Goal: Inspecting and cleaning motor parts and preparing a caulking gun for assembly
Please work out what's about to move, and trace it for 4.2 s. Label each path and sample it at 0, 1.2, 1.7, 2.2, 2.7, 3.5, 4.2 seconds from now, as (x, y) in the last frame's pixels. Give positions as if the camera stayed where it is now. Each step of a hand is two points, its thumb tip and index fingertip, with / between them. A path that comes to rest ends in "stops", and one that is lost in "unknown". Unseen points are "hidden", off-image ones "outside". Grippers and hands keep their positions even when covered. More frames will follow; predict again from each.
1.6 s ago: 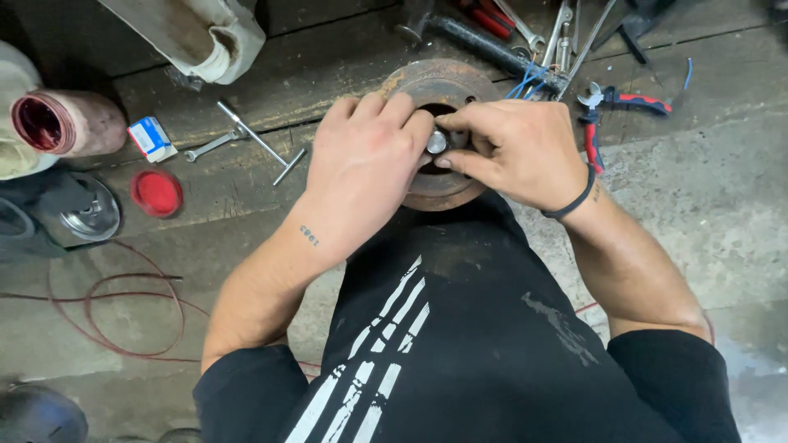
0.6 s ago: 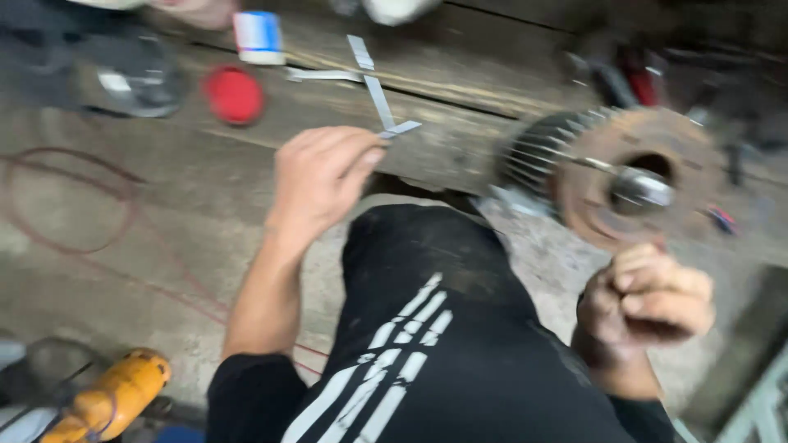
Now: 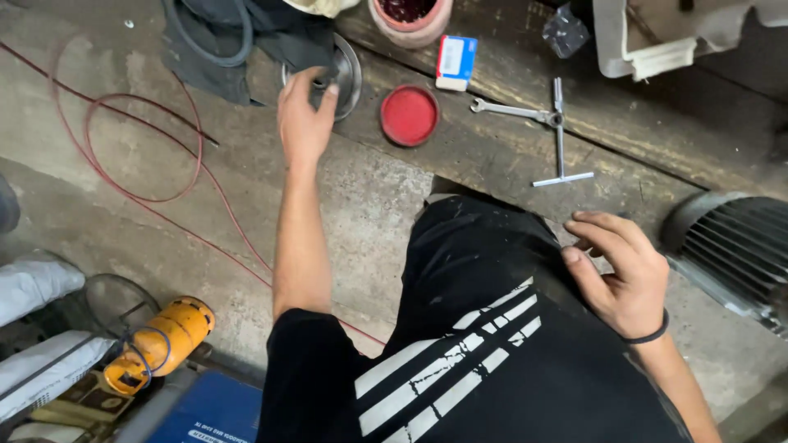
round steel plate with center hole: (332, 78) (332, 78) (332, 78) (332, 78) (332, 78) (385, 176) (671, 297)
dark gray rag: (240, 52) (207, 65) (202, 47) (227, 75) (216, 50) stops
left hand: (331, 90)/(324, 71) (272, 76)/(248, 61) (157, 61)/(155, 61) (174, 39)/(173, 40) (361, 113)/(324, 34) (343, 193)/(356, 167) (631, 288)/(605, 277)
right hand: (568, 246)/(571, 226) (526, 239)/(530, 237) (520, 240)/(523, 232) (494, 235)/(499, 223) (487, 230)/(493, 219) (494, 233)/(506, 186) (624, 343)/outside

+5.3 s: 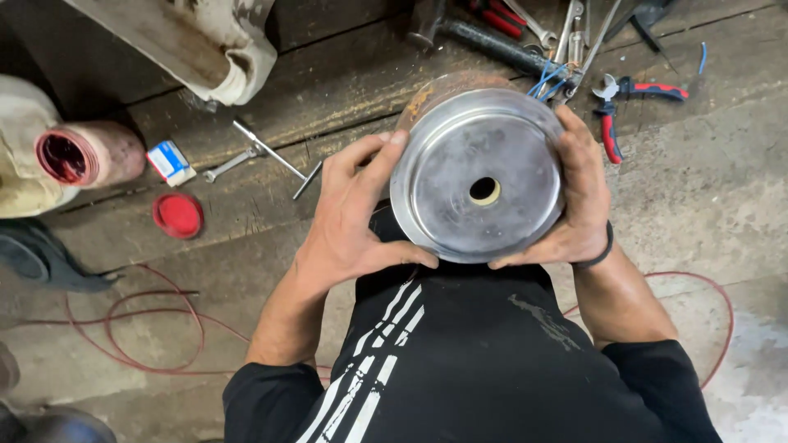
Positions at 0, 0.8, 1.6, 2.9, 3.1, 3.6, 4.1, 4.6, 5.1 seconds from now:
round steel plate with center hole: (480, 176) (477, 158) (469, 155) (460, 138) (458, 137) (454, 132) stops
left hand: (433, 268)/(395, 139) (429, 242)/(403, 115) (430, 232)/(404, 115) (424, 231)/(424, 111) (435, 205)/(438, 106) (433, 192)/(439, 105) (430, 186)/(439, 107) (432, 183)/(439, 105) (430, 188)/(438, 100)
right hand: (497, 268)/(568, 140) (491, 248)/(560, 125) (480, 240)/(537, 117) (471, 232)/(502, 93) (452, 206)/(473, 98) (454, 205)/(471, 102) (452, 205)/(470, 105) (453, 208)/(470, 106) (452, 198)/(463, 93)

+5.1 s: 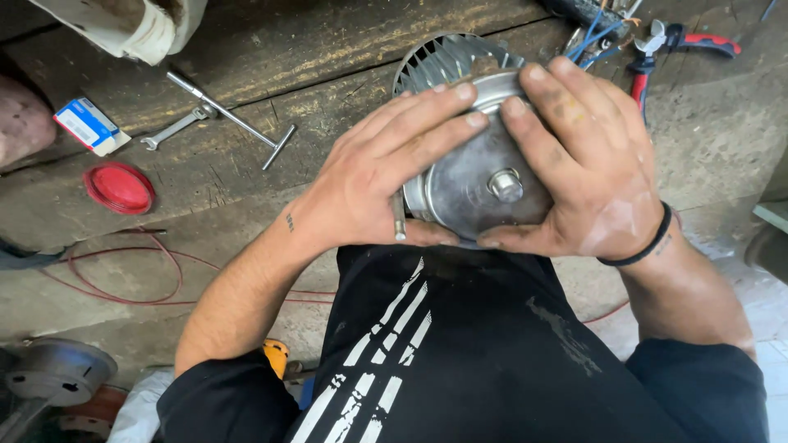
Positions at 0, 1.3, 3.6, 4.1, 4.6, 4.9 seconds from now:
round steel plate with center hole: (492, 170) (495, 168) (512, 172) stops
black rubber gasket ring: hidden hidden outside outside (182, 415) outside
left hand: (461, 247)/(475, 121) (467, 246)/(480, 113) outside unknown
right hand: (482, 246)/(510, 108) (487, 267)/(513, 100) (507, 334)/(584, 228) (643, 312)/(685, 183) (680, 336)/(618, 238) (627, 365)/(623, 306)

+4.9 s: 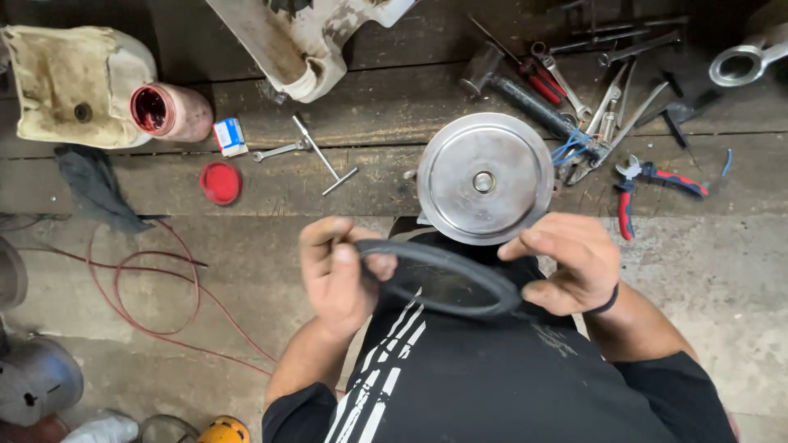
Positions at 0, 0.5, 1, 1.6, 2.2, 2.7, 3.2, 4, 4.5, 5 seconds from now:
black rubber gasket ring: (433, 278) (485, 235) (485, 179) (479, 177) (475, 173) (473, 166) (469, 164) (468, 165) (470, 168) (471, 171)
left hand: (343, 247)/(340, 228) (418, 237)/(413, 215) (418, 215)/(416, 193) (422, 211)/(416, 187) (446, 226)/(424, 127) (449, 224)/(456, 137) (448, 218)/(455, 139) (448, 217)/(454, 136) (447, 218)/(452, 138) (441, 225)/(451, 134)
right hand: (529, 294)/(521, 232) (556, 243)/(554, 207) (556, 158)/(566, 134) (544, 147)/(548, 128) (472, 240)/(500, 131) (458, 230)/(484, 125) (455, 222)/(479, 128) (453, 224)/(479, 126) (452, 223)/(479, 127) (466, 231)/(490, 128)

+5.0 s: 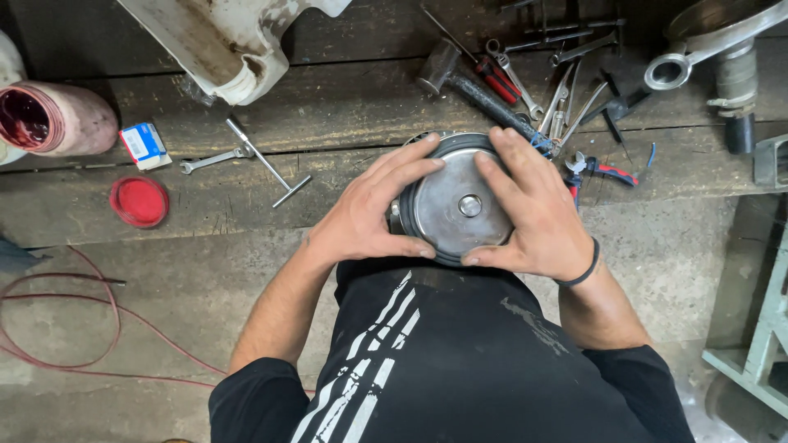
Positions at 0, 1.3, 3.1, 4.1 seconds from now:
black rubber gasket ring: (462, 201) (474, 229) hidden hidden
left hand: (436, 260)/(439, 162) (426, 273)/(423, 166) unknown
right hand: (458, 260)/(478, 154) (508, 268)/(535, 205) (545, 421)/(547, 428) (636, 422)/(622, 416)

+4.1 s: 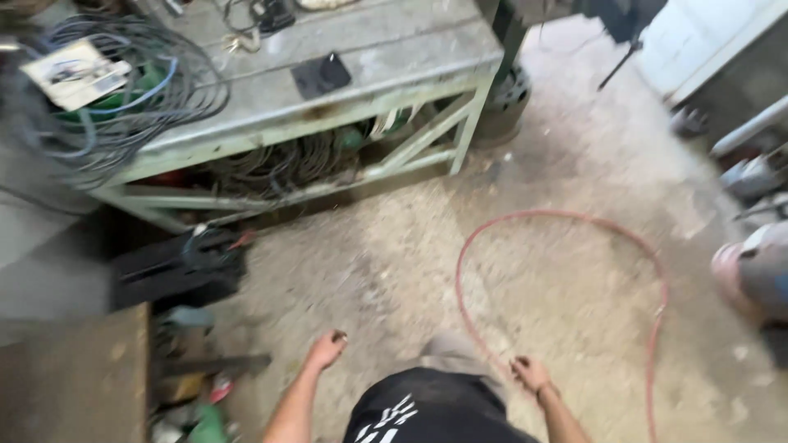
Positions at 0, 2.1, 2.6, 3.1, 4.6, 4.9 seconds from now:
caulking gun with purple sealant tube: hidden outside (255, 29) (307, 161) (331, 276) (327, 327)
right hand: (510, 361)/(513, 363) outside (254, 47)/(244, 34) (325, 186)/(302, 188) (301, 227)/(318, 251) (282, 288)/(305, 302)

